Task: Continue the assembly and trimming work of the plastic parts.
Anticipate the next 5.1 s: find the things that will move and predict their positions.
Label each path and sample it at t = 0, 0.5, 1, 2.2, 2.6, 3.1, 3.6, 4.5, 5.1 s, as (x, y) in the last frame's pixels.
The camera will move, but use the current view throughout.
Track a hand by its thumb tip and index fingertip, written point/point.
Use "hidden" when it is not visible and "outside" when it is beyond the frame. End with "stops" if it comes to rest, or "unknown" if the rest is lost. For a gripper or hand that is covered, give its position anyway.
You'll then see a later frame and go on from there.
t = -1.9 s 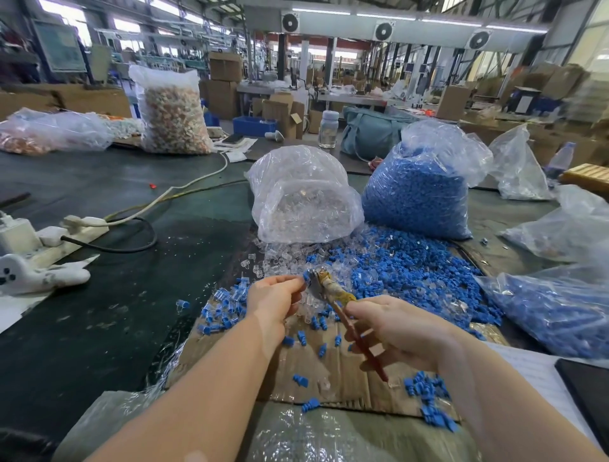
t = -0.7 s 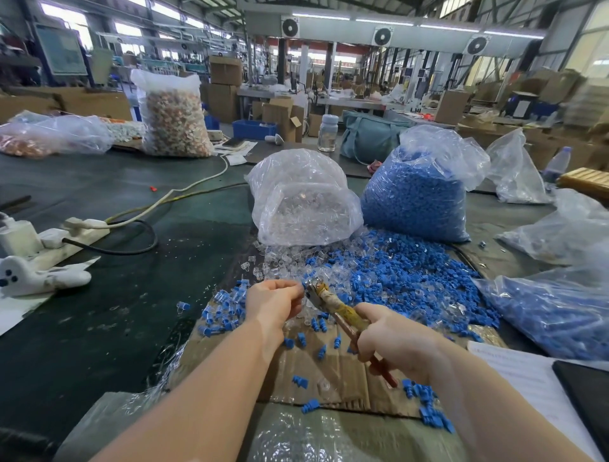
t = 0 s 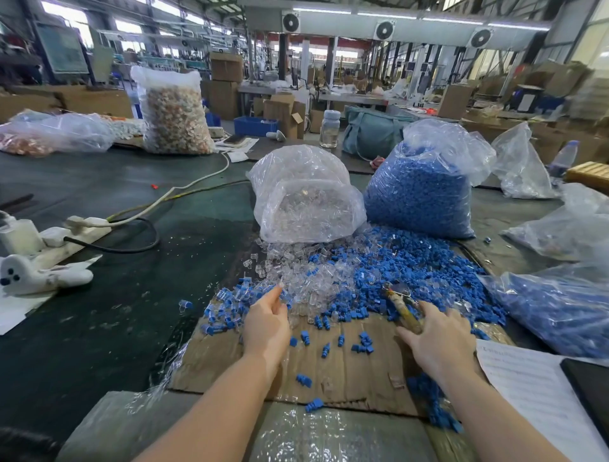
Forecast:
pliers with yellow and red handles: (407, 316) (414, 307) (418, 323) stops
small blue and clear plastic part: hidden hidden hidden hidden hidden hidden (338, 330) (326, 334) (324, 332)
left hand: (280, 303)/(275, 279) (315, 329)/(319, 314) (366, 390)/(344, 370) (314, 321)/(319, 308) (313, 316)/(322, 309) (313, 319)/(318, 314) (317, 325)/(322, 322) (323, 334)/(332, 332) (320, 329)/(329, 326)
right hand: (394, 321)/(422, 300) (384, 316)/(393, 294) (377, 333)/(361, 317) (360, 330)/(350, 325) (361, 345)/(351, 347) (342, 325)/(334, 320) (341, 333)/(335, 326) (329, 338)/(326, 333) (326, 336)/(321, 329)

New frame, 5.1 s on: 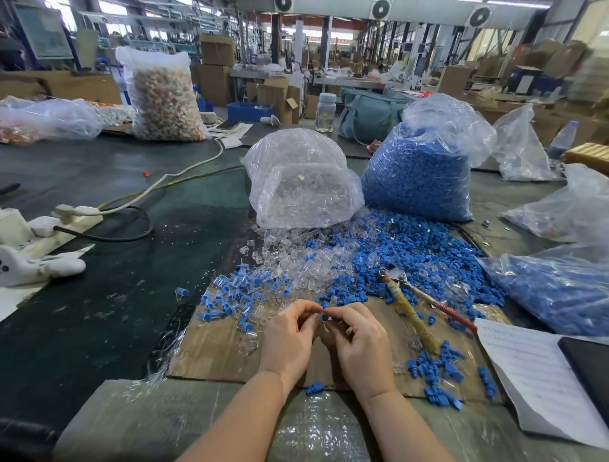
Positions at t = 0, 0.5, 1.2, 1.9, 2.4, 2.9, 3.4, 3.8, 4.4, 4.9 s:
pliers with yellow and red handles: (418, 306) (418, 306) (410, 298) (353, 293) (353, 296) (356, 302) stops
small blue and clear plastic part: (324, 316) (325, 317) (321, 301) (312, 264) (311, 263) (310, 271) (312, 271) stops
left hand: (319, 313)/(329, 310) (322, 314)/(326, 313) (320, 302)/(322, 297) (308, 271)/(310, 267) (307, 269)/(310, 266) (307, 277)/(308, 273) (307, 277)/(310, 272) (307, 273)/(311, 267) stops
right hand: (325, 320)/(320, 313) (327, 322)/(321, 313) (402, 306)/(427, 302) (353, 316)/(352, 315) (364, 337)/(356, 319) (373, 344)/(356, 322) (378, 344)/(359, 324) (378, 348)/(352, 318) (380, 349)/(353, 326) (378, 349)/(353, 327)

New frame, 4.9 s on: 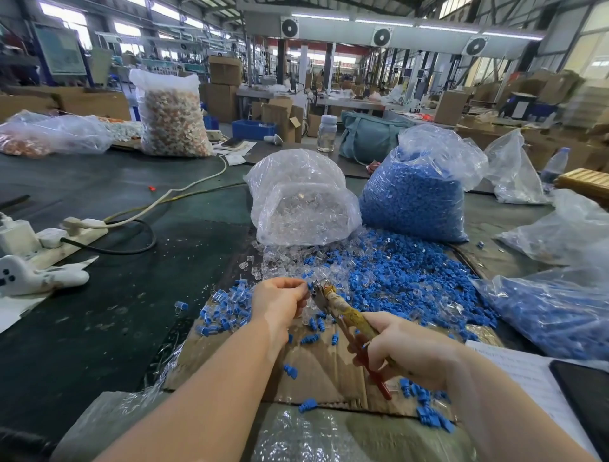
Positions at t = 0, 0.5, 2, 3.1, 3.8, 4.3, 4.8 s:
pliers with yellow and red handles: (350, 320) (349, 322) (425, 327) stops
left hand: (303, 288)/(308, 284) (302, 293)/(306, 288) (315, 326)/(318, 308) (316, 331)/(318, 332) (325, 341)/(328, 333) (315, 332)/(319, 320) (316, 332)/(320, 332)
right hand: (370, 367)/(347, 345) (371, 366)/(346, 347) (350, 319)/(342, 297) (352, 333)/(342, 325) (331, 352)/(330, 345) (333, 344)/(331, 340) (327, 336)/(332, 345)

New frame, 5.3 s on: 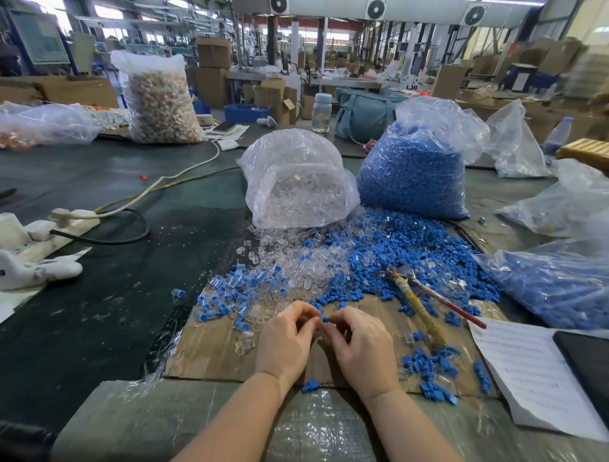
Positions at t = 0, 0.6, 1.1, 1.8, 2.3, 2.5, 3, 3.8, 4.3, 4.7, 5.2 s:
pliers with yellow and red handles: (427, 304) (427, 304) (427, 304) (418, 298) (402, 272) (376, 274) (334, 284) (337, 289) (338, 292) (338, 293) (400, 286)
small blue and clear plastic part: (324, 319) (321, 319) (322, 320) (318, 304) (312, 272) (307, 261) (298, 259) (300, 261) (303, 265) (302, 268) hidden
left hand: (318, 315)/(325, 317) (316, 315)/(327, 312) (319, 318)/(325, 315) (315, 304)/(317, 300) (309, 274)/(309, 271) (303, 264)/(305, 261) (292, 260)/(294, 258) (296, 264)/(298, 262) (297, 267)/(301, 264) (296, 269)/(300, 265) (267, 282)/(263, 271)
right hand: (323, 324)/(328, 326) (320, 332)/(321, 317) (319, 328)/(316, 314) (404, 299)/(445, 284) (397, 281)/(412, 286) (368, 278)/(374, 291) (336, 305)/(331, 304) (353, 332)/(333, 313) (351, 329)/(336, 314) (354, 327)/(331, 308) (390, 305)/(405, 277)

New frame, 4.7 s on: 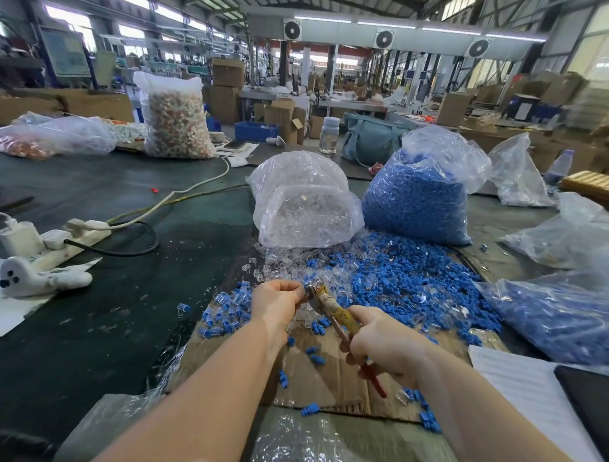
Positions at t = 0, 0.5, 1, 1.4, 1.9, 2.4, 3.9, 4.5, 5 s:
pliers with yellow and red handles: (341, 317) (401, 312) (415, 320) (425, 321) (430, 331) stops
left hand: (300, 290)/(304, 286) (271, 301)/(267, 290) (303, 321)/(304, 298) (313, 330)/(314, 313) (314, 331)/(315, 314) (314, 331)/(316, 316) (317, 334)/(317, 317) (297, 326)/(293, 306) (304, 327)/(302, 312)
right hand: (355, 351)/(333, 331) (391, 331)/(406, 302) (400, 326)/(427, 305) (396, 318)/(390, 317) (378, 322)/(367, 309) (387, 317)/(373, 308) (337, 324)/(339, 327) (339, 330)/(339, 331) (342, 328)/(338, 327)

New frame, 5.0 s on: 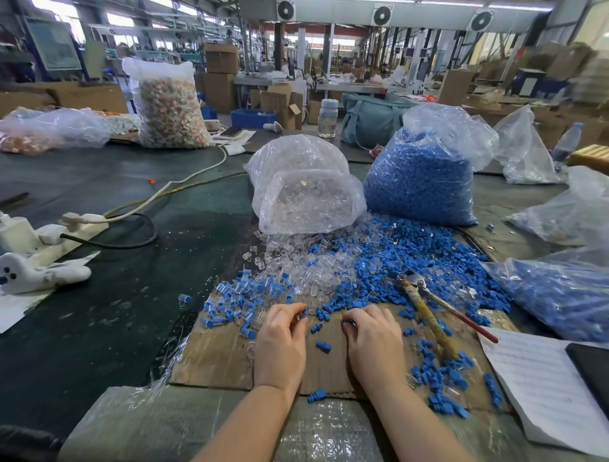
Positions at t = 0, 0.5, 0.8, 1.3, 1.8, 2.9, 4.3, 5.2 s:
pliers with yellow and red handles: (438, 313) (438, 313) (438, 313) (438, 313) (438, 313) (438, 313) (427, 305) (356, 303)
small blue and clear plastic part: hidden (325, 316) (323, 324) (322, 326) (324, 326) (320, 327) (317, 325) (316, 277)
left hand: (307, 313)/(305, 298) (317, 323)/(324, 307) (320, 327)/(328, 312) (323, 330)/(326, 309) (321, 323)/(329, 310) (316, 325)/(322, 315) (315, 324)/(319, 317) (310, 284)/(310, 275)
right hand: (346, 313)/(342, 312) (328, 323)/(330, 320) (332, 328)/(330, 332) (330, 325)/(331, 330) (328, 326)/(333, 333) (324, 336)/(327, 336) (413, 299)/(447, 292) (359, 318)/(360, 327)

